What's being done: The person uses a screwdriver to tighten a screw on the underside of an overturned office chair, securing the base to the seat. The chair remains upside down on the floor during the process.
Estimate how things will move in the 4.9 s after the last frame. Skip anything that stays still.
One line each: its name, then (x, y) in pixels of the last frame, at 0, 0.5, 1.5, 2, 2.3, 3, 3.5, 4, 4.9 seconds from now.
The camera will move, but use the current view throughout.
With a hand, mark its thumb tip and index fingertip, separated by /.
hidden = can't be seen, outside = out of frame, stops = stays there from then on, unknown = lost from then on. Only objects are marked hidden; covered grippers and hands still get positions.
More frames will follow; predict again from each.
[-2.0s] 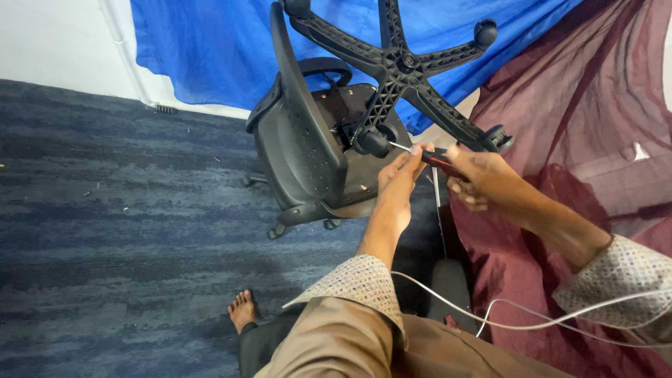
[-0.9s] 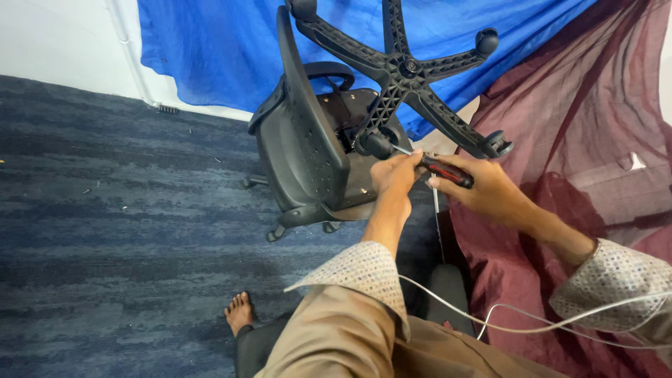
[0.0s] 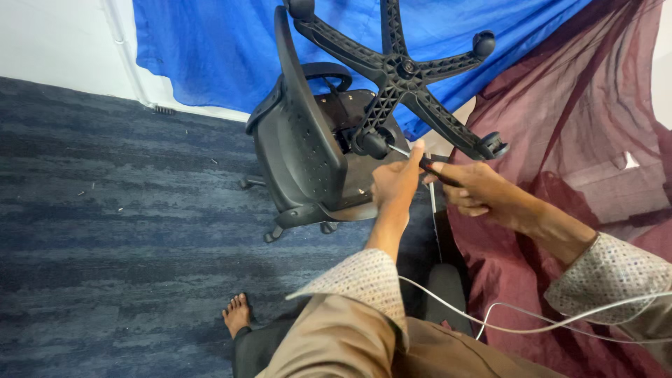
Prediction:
red and black screwdriver: (428, 166) (430, 165) (432, 153) (423, 156) (424, 153) (427, 150) (422, 151) (423, 154) (423, 161)
left hand: (420, 152)/(418, 172) (423, 149)/(430, 155) (425, 136)/(416, 149) (416, 143)/(405, 156) (412, 137)/(423, 143) (413, 136)/(403, 153) (412, 134)/(409, 155) (412, 139)/(416, 150) (406, 137)/(414, 146)
right hand: (443, 169)/(434, 187) (445, 161)/(425, 181) (437, 169)/(438, 145) (434, 175)/(435, 152) (439, 148)/(421, 170) (430, 166)/(427, 148) (431, 154)/(422, 169) (440, 148)/(422, 171) (431, 179)/(423, 152)

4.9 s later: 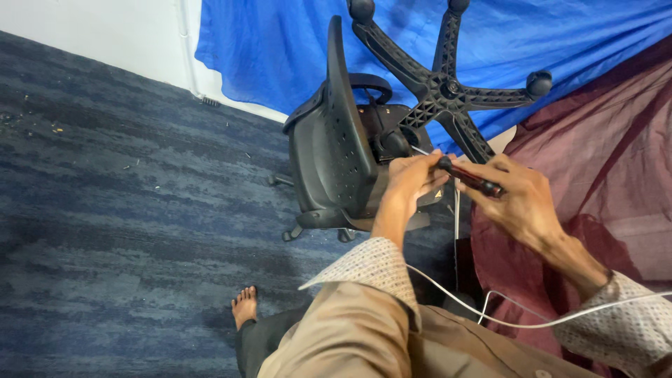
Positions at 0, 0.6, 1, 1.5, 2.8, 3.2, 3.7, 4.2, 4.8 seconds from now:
red and black screwdriver: (455, 170) (523, 155) (524, 158) (481, 138) (457, 157) (453, 161) (445, 161) stops
left hand: (441, 146)/(448, 156) (414, 156)/(412, 137) (393, 153)/(403, 121) (404, 156)/(394, 112) (405, 154)/(379, 119) (407, 158)/(389, 116) (412, 161)/(400, 120) (411, 159)/(399, 121) (411, 156)/(398, 114)
right hand: (461, 188)/(457, 161) (561, 150)/(548, 152) (560, 153)/(541, 153) (503, 134)/(497, 131) (472, 154)/(456, 172) (466, 159)/(455, 164) (448, 178)/(444, 151) (451, 162)/(439, 174) (448, 164)/(433, 178)

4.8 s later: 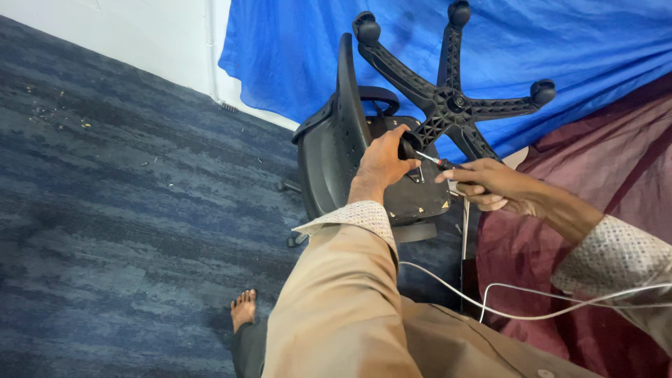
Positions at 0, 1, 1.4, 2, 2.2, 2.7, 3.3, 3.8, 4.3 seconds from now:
left hand: (417, 165)/(405, 126) (422, 172)/(410, 137) (420, 171)/(410, 135) (416, 157)/(403, 120) (413, 156)/(398, 120) (417, 160)/(400, 124) (423, 143)/(386, 125) (432, 152)/(435, 158) (441, 150)/(436, 166)
right hand: (451, 172)/(437, 186) (451, 186)/(456, 169) (460, 166)/(451, 186) (459, 154)/(444, 172) (448, 168)/(451, 153) (454, 157)/(445, 164) (461, 156)/(471, 183) (461, 186)/(456, 159) (468, 184)/(464, 158)

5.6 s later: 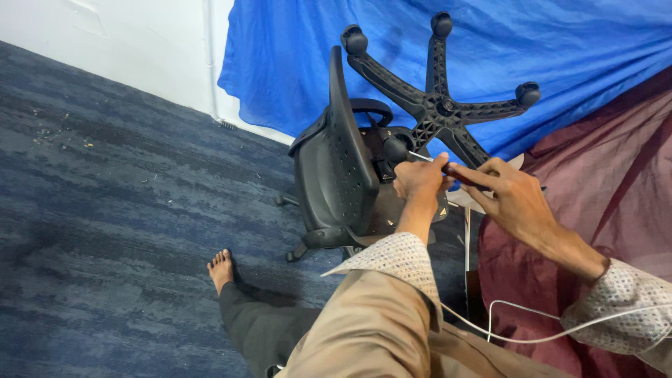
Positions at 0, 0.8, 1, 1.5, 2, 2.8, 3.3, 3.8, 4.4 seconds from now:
left hand: (444, 155)/(439, 169) (442, 155)/(448, 165) (441, 159)/(440, 182) (438, 159)/(445, 161) (435, 159)/(435, 169) (436, 156)/(444, 171) (431, 161)/(438, 169) (436, 165)/(433, 175) (437, 158)/(436, 170)
right hand: (468, 190)/(456, 166) (473, 176)/(464, 166) (473, 176)/(462, 180) (478, 162)/(460, 178) (465, 182)/(458, 167) (461, 182)/(449, 184) (465, 169)/(448, 184) (459, 185)/(456, 165) (465, 176)/(456, 168)

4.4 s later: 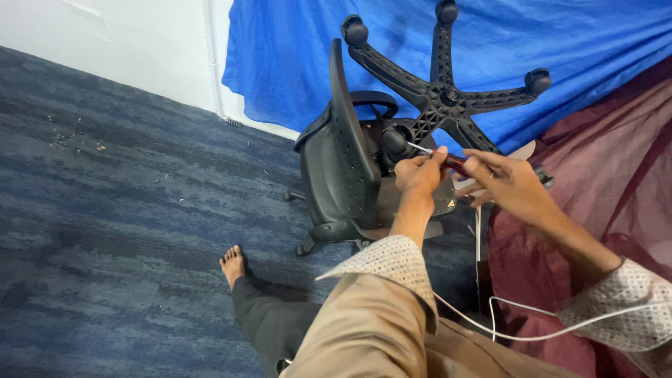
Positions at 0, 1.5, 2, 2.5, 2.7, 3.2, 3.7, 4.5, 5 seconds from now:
left hand: (443, 146)/(442, 158) (436, 147)/(430, 168) (434, 142)/(440, 154) (431, 146)/(437, 149) (437, 150)/(428, 168) (439, 152)/(432, 169) (437, 150)/(437, 169) (442, 146)/(439, 156) (443, 150)/(438, 160)
right hand: (471, 163)/(462, 155) (454, 172)/(449, 160) (456, 155)/(442, 168) (464, 152)/(441, 173) (461, 177)/(460, 157) (459, 180)/(459, 159) (461, 175)/(454, 161) (461, 181)/(463, 158) (458, 184)/(458, 155)

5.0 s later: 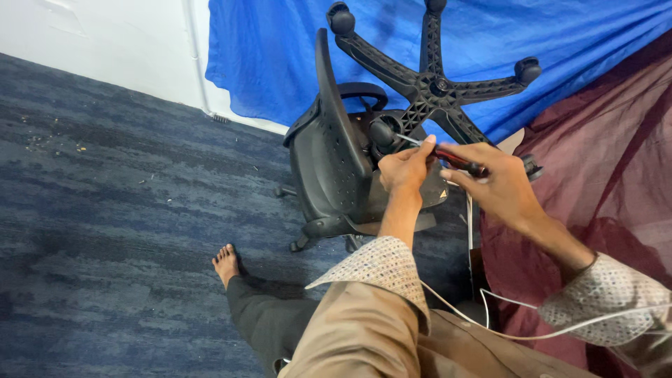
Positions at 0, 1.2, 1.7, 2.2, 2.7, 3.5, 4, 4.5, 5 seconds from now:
red and black screwdriver: (441, 153) (440, 150) (437, 143) (446, 128) (445, 123) (431, 99) (420, 93) (426, 112) (429, 115)
left hand: (431, 139)/(427, 150) (426, 135)/(427, 140) (425, 130)/(431, 134) (431, 136)/(446, 109) (438, 138)/(430, 115) (439, 122)/(419, 97) (428, 121)/(412, 107) (436, 163)/(414, 127) (427, 184)/(410, 147)
right hand: (447, 174)/(447, 144) (459, 147)/(448, 158) (452, 151)/(460, 128) (455, 138)/(478, 105) (461, 118)/(473, 107) (439, 93)/(453, 71) (434, 93)/(431, 64) (429, 99)/(434, 61) (438, 81)/(438, 54)

